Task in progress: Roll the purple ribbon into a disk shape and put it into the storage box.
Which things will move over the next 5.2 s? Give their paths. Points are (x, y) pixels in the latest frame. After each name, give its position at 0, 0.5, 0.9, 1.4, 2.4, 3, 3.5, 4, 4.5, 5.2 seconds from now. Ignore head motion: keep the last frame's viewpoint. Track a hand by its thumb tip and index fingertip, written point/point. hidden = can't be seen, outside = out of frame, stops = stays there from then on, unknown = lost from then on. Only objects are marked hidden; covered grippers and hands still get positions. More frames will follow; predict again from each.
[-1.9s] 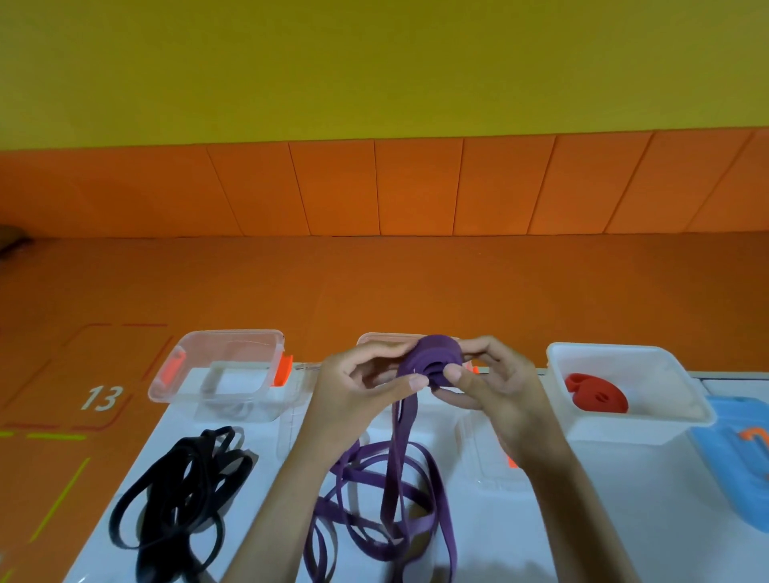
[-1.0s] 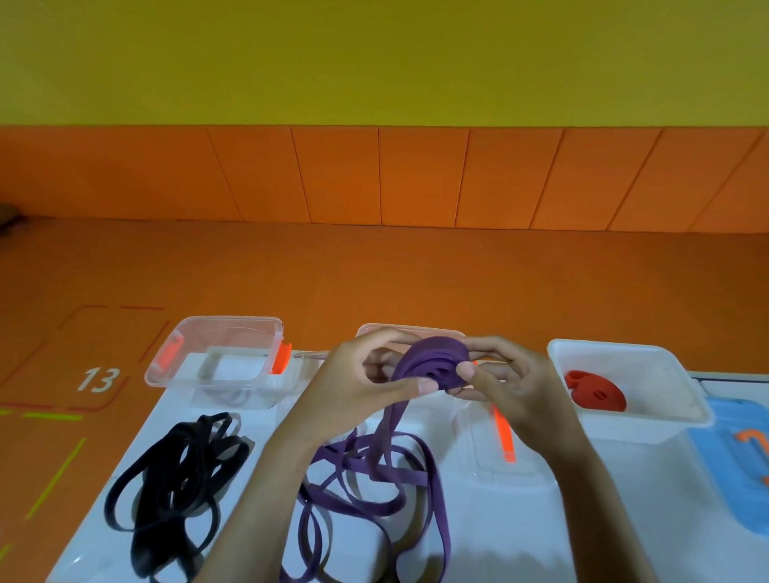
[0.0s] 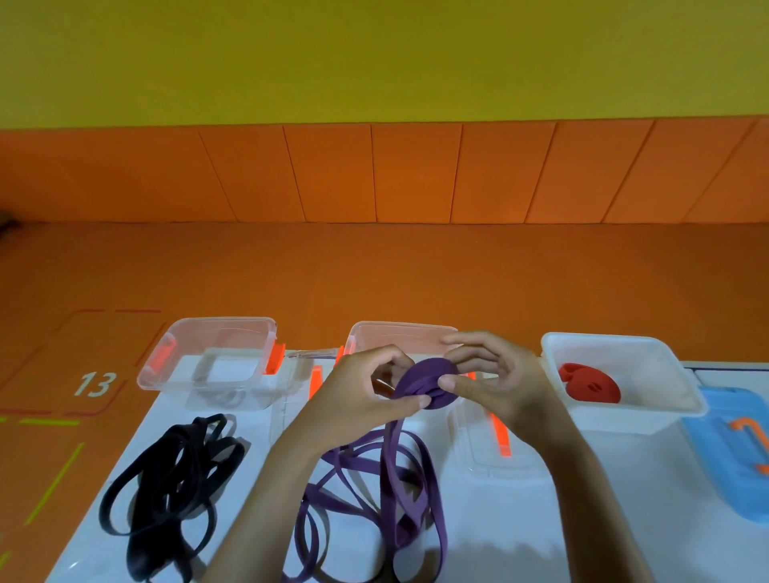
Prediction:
purple ribbon: (424, 383) (392, 365) (392, 369) (411, 375) (413, 398) (410, 385) (405, 382) (398, 392) (408, 395) (383, 372)
left hand: (430, 397)/(421, 381) (411, 381)/(408, 362) (417, 387)/(411, 370) (397, 396)/(400, 376) (424, 407)/(415, 378) (419, 394)/(406, 381) (418, 387)/(405, 383) (419, 388)/(414, 375) (425, 398)/(424, 373) (390, 377)/(382, 362)
right hand: (439, 380)/(443, 337) (429, 376)/(428, 347) (428, 365)/(420, 359) (457, 358)/(441, 350) (436, 385)/(446, 378) (431, 382)/(432, 378) (428, 381)/(422, 374) (414, 373)/(406, 375) (431, 387)/(421, 390) (398, 370)/(384, 373)

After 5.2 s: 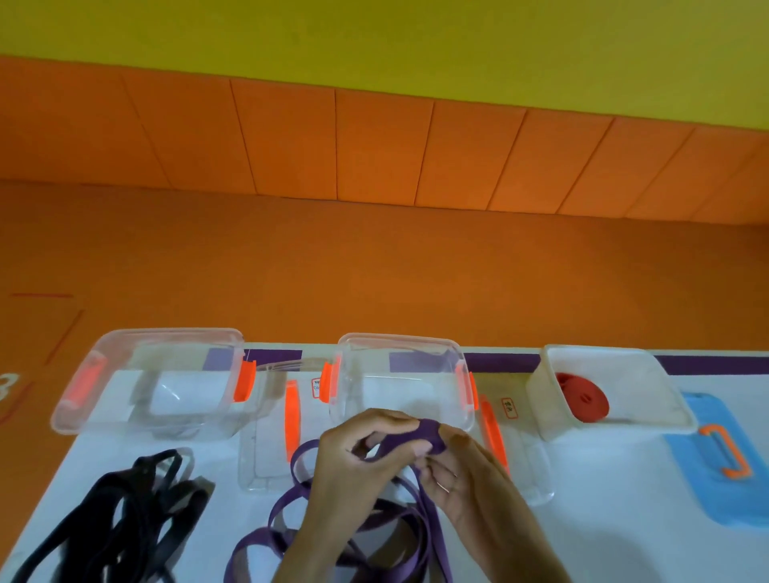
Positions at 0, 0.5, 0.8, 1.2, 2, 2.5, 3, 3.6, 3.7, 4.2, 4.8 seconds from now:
purple ribbon: (416, 436) (404, 429) (437, 424) (531, 487) (558, 501) (494, 429) (474, 398) (479, 398) (465, 405) (440, 428) (441, 451)
left hand: (425, 443)/(415, 424) (409, 439)/(408, 412) (450, 435)/(438, 395) (532, 490)/(551, 453) (550, 510)/(561, 474) (497, 445)/(491, 390) (468, 414)/(478, 364) (471, 418)/(465, 375) (466, 423)/(463, 385) (440, 455)/(441, 416) (435, 472)/(443, 437)
right hand: (438, 435)/(414, 433) (430, 425)/(425, 403) (466, 424)/(455, 406) (544, 488)/(551, 456) (562, 497)/(549, 470) (510, 421)/(507, 392) (481, 406)/(488, 373) (490, 413)/(485, 382) (478, 422)/(470, 393) (455, 448)/(466, 414) (438, 483)/(446, 436)

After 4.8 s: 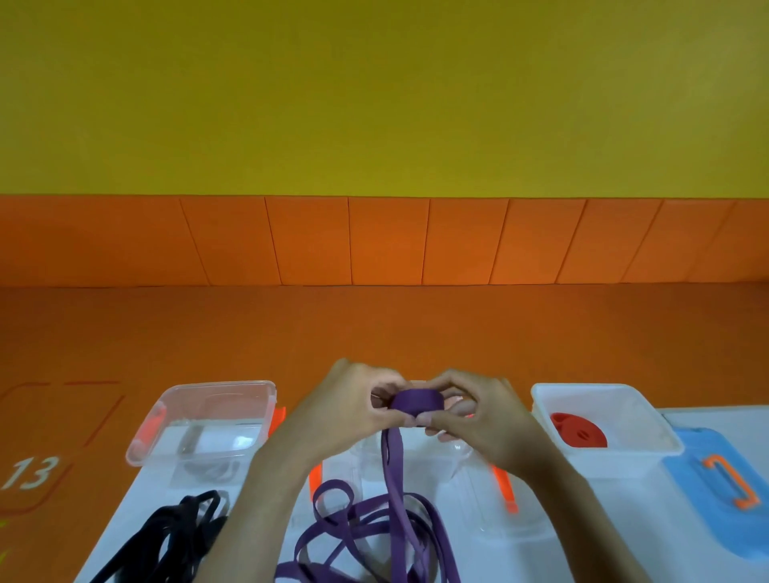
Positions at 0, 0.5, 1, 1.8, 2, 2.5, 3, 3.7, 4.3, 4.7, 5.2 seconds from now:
purple ribbon: (416, 403) (425, 388) (427, 410) (414, 419) (423, 407) (415, 413) (419, 402) (406, 412) (411, 416) (406, 403) (411, 409)
left hand: (414, 419)/(418, 397) (417, 411)/(416, 385) (418, 425)/(421, 399) (403, 447)/(401, 426) (415, 433)/(410, 402) (410, 429)/(408, 403) (408, 431)/(401, 411) (401, 438)/(400, 410) (394, 435)/(394, 407) (395, 417)/(390, 387) (398, 421)/(394, 389)
right hand: (414, 419)/(417, 391) (422, 403)/(428, 377) (424, 412)/(424, 389) (421, 431)/(423, 399) (431, 415)/(435, 395) (421, 417)/(426, 402) (425, 414)/(432, 392) (418, 407)/(419, 384) (425, 424)/(422, 410) (421, 419)/(419, 404) (425, 415)/(426, 395)

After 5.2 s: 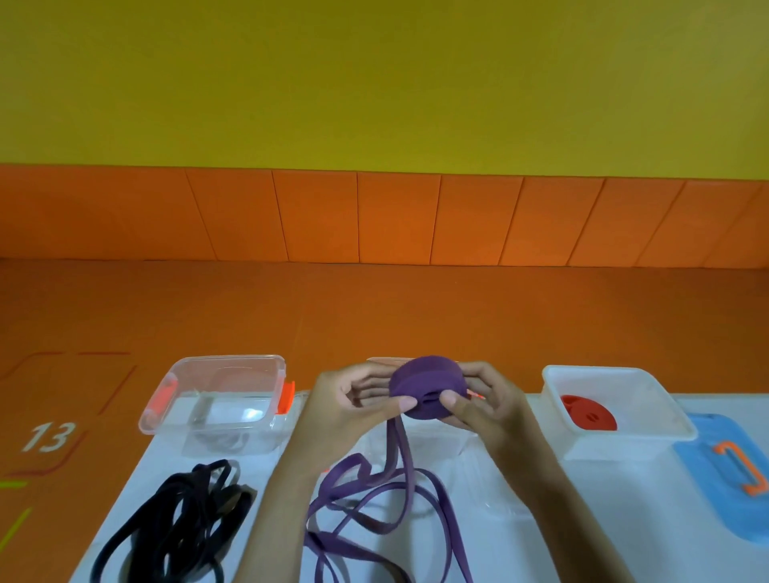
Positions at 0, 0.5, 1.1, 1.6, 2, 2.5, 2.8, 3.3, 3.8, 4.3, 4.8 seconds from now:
purple ribbon: (428, 387) (424, 391) (407, 408) (417, 410) (417, 410) (430, 397) (426, 414) (425, 399) (419, 411) (419, 403) (430, 395)
left hand: (415, 398)/(410, 366) (410, 407)/(408, 380) (394, 418)/(393, 390) (408, 424)/(408, 391) (411, 418)/(409, 388) (420, 409)/(416, 381) (421, 418)/(419, 392) (408, 420)/(403, 378) (407, 428)/(404, 385) (395, 416)/(391, 376) (396, 403)/(387, 365)
right hand: (442, 393)/(443, 373) (436, 402)/(435, 377) (425, 422)/(420, 391) (437, 414)/(432, 380) (436, 408)/(431, 379) (449, 399)/(450, 381) (452, 411)/(450, 379) (444, 400)/(442, 378) (446, 405)/(445, 380) (452, 400)/(446, 376) (454, 399)/(443, 383)

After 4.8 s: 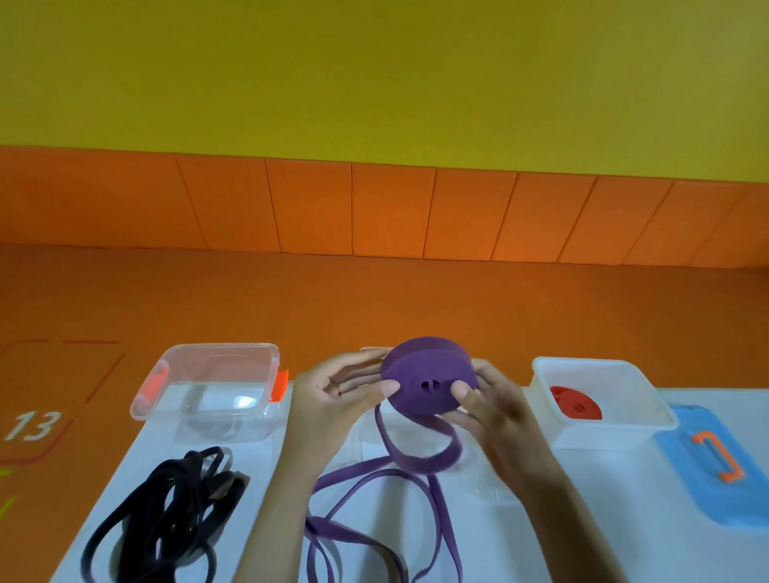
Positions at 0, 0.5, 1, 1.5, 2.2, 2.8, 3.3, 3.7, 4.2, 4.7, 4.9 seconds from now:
purple ribbon: (428, 379) (435, 374) (428, 412) (448, 397) (421, 387) (453, 416) (455, 407) (432, 396) (411, 400) (403, 417) (402, 421)
left hand: (395, 385)/(386, 349) (406, 368)/(393, 340) (411, 386)/(402, 369) (422, 389)/(419, 358) (388, 366)/(391, 350) (398, 377)/(412, 391) (423, 387)/(418, 390) (418, 374)/(408, 364) (402, 383)/(395, 376) (395, 402)/(389, 395) (392, 404)/(386, 397)
right hand: (451, 382)/(440, 368) (454, 374)/(448, 367) (440, 399)/(436, 387) (460, 389)/(462, 377) (421, 392)/(432, 369) (471, 413)/(471, 408) (468, 406)/(473, 400) (448, 400)/(454, 396) (423, 392)/(430, 386) (413, 406)/(420, 407) (411, 409)/(418, 410)

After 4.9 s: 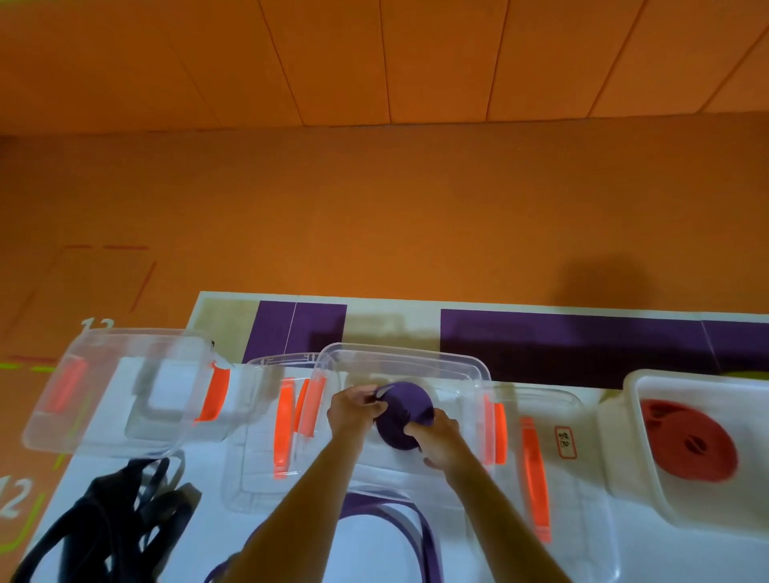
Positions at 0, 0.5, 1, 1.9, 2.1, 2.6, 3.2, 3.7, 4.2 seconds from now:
purple ribbon: (382, 510) (382, 510) (382, 510) (343, 534) (341, 534) (332, 533) (323, 522) (335, 539) (337, 538)
left hand: (383, 409)/(378, 393) (378, 412)/(377, 388) (308, 559)/(309, 509) outside outside outside outside outside outside
right hand: (406, 429)/(421, 419) (413, 415)/(421, 391) outside outside outside outside outside outside outside

